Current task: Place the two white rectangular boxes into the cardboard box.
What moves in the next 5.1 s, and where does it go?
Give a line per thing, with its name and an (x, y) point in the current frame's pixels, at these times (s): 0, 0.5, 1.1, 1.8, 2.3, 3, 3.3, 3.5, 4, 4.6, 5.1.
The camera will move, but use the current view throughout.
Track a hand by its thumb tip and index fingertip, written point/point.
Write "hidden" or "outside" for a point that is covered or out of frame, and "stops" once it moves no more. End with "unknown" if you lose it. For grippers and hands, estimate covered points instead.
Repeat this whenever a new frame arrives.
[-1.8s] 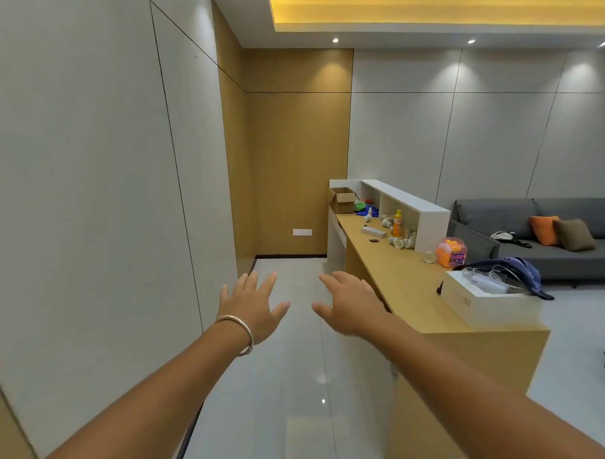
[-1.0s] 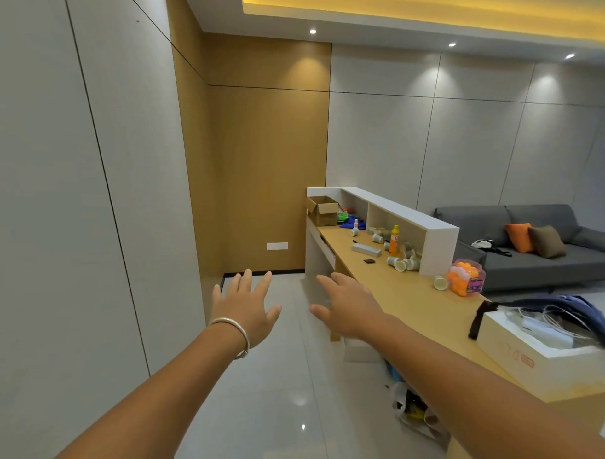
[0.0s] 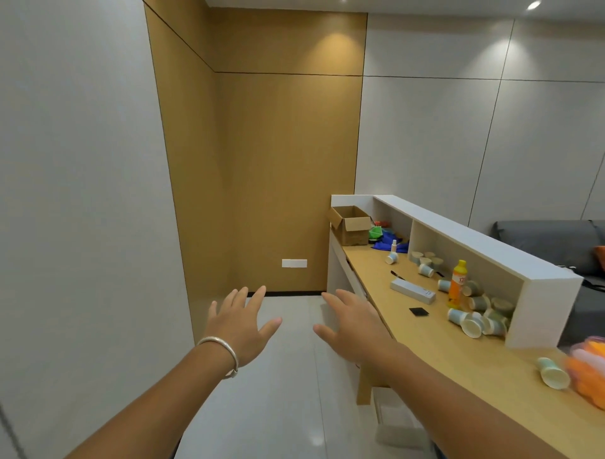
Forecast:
left hand: (279, 313)/(263, 282) (263, 252)/(254, 236) (257, 233)/(250, 223) (273, 215)/(269, 209) (272, 204)/(269, 200) (291, 199)/(291, 194) (311, 197)/(313, 193) (324, 199)/(327, 195) (345, 202)/(351, 199) (356, 205)/(361, 202) (368, 205)/(372, 204)
right hand: (314, 321)/(322, 287) (285, 258)/(295, 239) (273, 236)/(280, 225) (286, 215)/(292, 208) (283, 205)/(289, 199) (303, 201)/(309, 197) (320, 201)/(327, 197) (331, 202)/(339, 199) (348, 207)/(357, 204) (356, 206)/(364, 205) (369, 208)/(377, 206)

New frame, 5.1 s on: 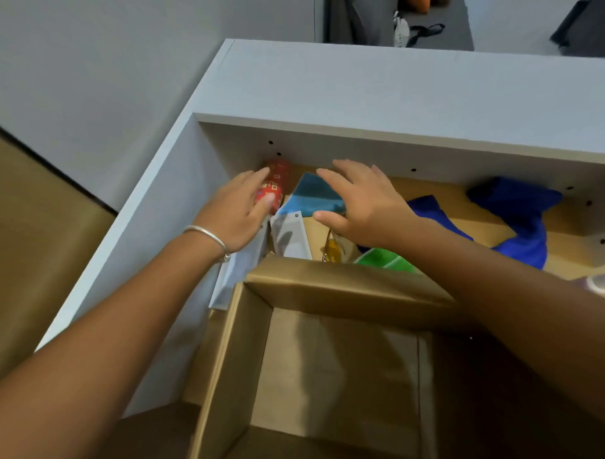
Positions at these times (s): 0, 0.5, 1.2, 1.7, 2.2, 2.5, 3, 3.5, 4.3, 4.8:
white rectangular box: (236, 270) (236, 270) (245, 255) (239, 289) (231, 328) (224, 320) (181, 385) (321, 411) (304, 395) (349, 377)
white rectangular box: (291, 237) (291, 237) (299, 251) (289, 218) (293, 201) (330, 269) (419, 457) (461, 448) (407, 415) (369, 396)
left hand: (273, 193)/(267, 164) (267, 254)/(255, 220) (247, 285)/(245, 255) unknown
right hand: (316, 208)/(319, 164) (289, 247)/(281, 210) (272, 241)/(277, 209) (264, 218)/(254, 174) (269, 203)/(236, 146) (280, 226)/(272, 125) (362, 379)/(375, 287) (417, 388)/(447, 302) (367, 367)/(394, 340) (334, 360)/(356, 331)

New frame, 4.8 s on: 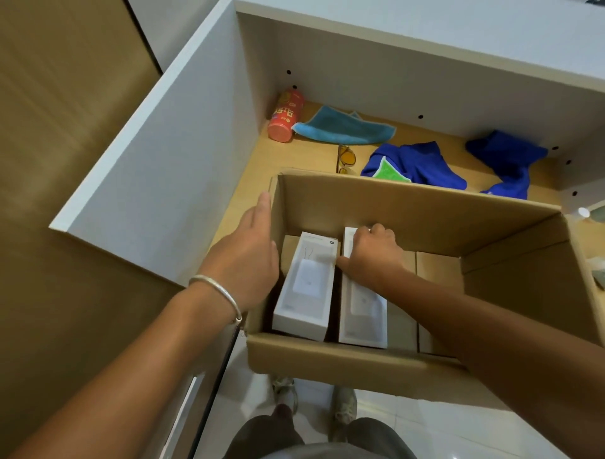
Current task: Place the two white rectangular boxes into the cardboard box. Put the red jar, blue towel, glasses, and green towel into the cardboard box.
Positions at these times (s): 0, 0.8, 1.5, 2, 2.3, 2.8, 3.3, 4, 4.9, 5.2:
open cardboard box: (416, 289) (466, 308) (421, 302) stops
white rectangular box: (364, 292) (395, 297) stops
red cylindrical jar: (285, 115) (285, 115) (285, 115) (290, 108) (292, 105) (295, 121) (328, 105) (450, 270) (391, 275) (391, 275)
light blue towel: (342, 128) (342, 128) (342, 128) (342, 128) (333, 126) (335, 133) (394, 131) (539, 305) (445, 305) (445, 305)
left hand: (272, 237)/(264, 184) (337, 226)/(340, 175) (343, 195)/(325, 159) (294, 132)/(278, 104) (300, 115)/(286, 111) (297, 132)/(287, 115) (337, 116)/(332, 69) (471, 290)/(474, 233) (470, 237)/(466, 200) (389, 116)/(387, 77)
right hand: (338, 254)/(358, 236) (383, 301)/(390, 277) (424, 236)/(412, 213) (352, 133)/(352, 101) (362, 139)/(352, 121) (370, 133)/(368, 130) (438, 98)/(422, 95) outside (517, 266)/(498, 213) (463, 166)/(465, 118)

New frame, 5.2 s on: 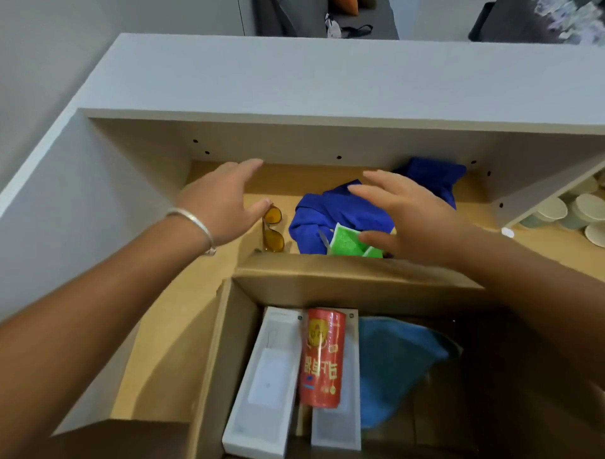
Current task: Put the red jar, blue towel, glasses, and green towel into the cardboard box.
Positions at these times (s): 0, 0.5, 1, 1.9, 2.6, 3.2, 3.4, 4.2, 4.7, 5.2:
amber-lens glasses: (272, 228) (273, 234) (267, 235) (374, 371) (397, 402) (392, 405) stops
dark blue cloth: (331, 216) (323, 223) (326, 216) (495, 328) (422, 356) (414, 357) stops
dark blue cloth: (433, 180) (433, 180) (433, 180) (433, 180) (433, 180) (433, 180) (433, 180) (425, 224) (430, 219) (443, 200)
green towel: (353, 243) (353, 243) (353, 243) (353, 243) (353, 243) (353, 243) (353, 243) (365, 272) (385, 252) (406, 209)
left hand: (271, 198)/(262, 156) (255, 232)/(281, 222) (254, 233)/(260, 225) (362, 400)/(346, 376) (391, 395)/(402, 374) (395, 234)/(386, 175) (383, 237)/(372, 190) (377, 271)/(386, 258) (372, 248)/(394, 257) (374, 193)/(405, 183)
right hand: (359, 235)/(350, 184) (314, 233)/(307, 195) (335, 206)/(318, 191) (532, 350)/(494, 287) (452, 370)/(429, 322) (480, 254)/(482, 200) (446, 237)/(446, 184) (427, 260)/(420, 206) (433, 236)/(421, 229) (465, 189)/(456, 178)

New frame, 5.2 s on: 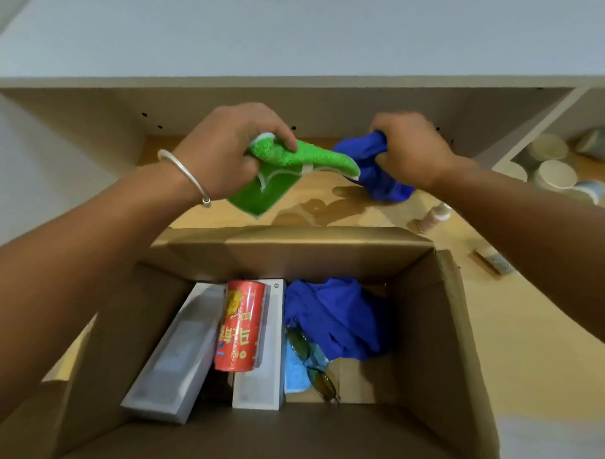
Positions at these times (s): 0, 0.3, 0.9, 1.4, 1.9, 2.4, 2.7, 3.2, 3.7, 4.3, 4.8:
open cardboard box: (279, 345) (279, 345) (279, 345) (279, 345) (279, 345) (279, 345) (295, 337) (331, 337) (401, 352) (506, 384) (519, 391)
dark blue cloth: (375, 167) (343, 166) (314, 245) (288, 312) (308, 303) (319, 302) (316, 301) (340, 313) (542, 383) stops
green towel: (284, 170) (253, 180) (237, 297) (429, 415) stops
left hand: (255, 155)/(293, 144) (193, 175)/(240, 155) (191, 319)/(221, 272) (184, 313)/(202, 266) (160, 298)/(160, 245) (142, 314)/(123, 246) (120, 315)/(104, 250) (144, 326)/(136, 260) (277, 357)/(267, 286) (428, 401)/(419, 324) (472, 240)/(456, 173)
right hand: (388, 154)/(379, 143) (376, 142)/(363, 123) unknown

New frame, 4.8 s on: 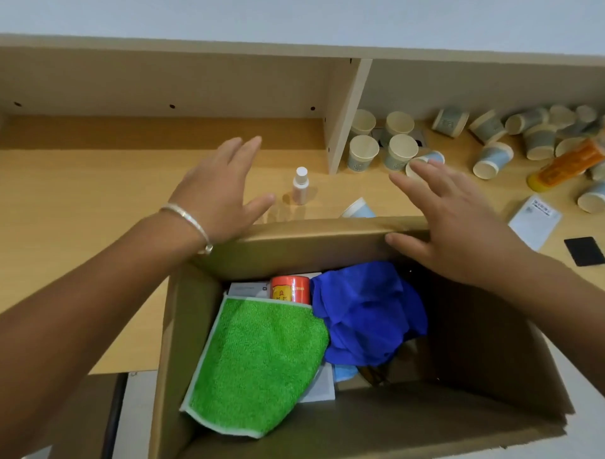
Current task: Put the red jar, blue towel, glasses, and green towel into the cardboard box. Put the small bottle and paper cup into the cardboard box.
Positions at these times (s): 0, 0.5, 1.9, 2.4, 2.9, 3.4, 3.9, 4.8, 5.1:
small pale bottle with white cap: (301, 185) (301, 185) (301, 160) (295, 266) (254, 290) (264, 280) stops
white and blue paper cup: (358, 209) (358, 209) (370, 153) (388, 238) (342, 299) (322, 292) stops
black round tape measure: (217, 219) (217, 219) (217, 219) (217, 219) (217, 219) (217, 219) (217, 219) (216, 214) (246, 154)
left hand: (273, 194)/(257, 133) (293, 192)/(297, 137) (300, 156)/(306, 141) (305, 286)/(310, 241) (262, 292)/(259, 275) (257, 296)/(262, 271) (149, 218)/(135, 171) (196, 264)/(193, 239) (164, 250)/(166, 230)
right hand: (386, 238)/(390, 169) (353, 194)/(349, 150) (376, 159)/(370, 150) (398, 266)/(396, 259) (349, 327)/(348, 319) (351, 323)/(330, 281) (255, 208)/(239, 163) (230, 229)/(197, 204) (255, 192)/(221, 130)

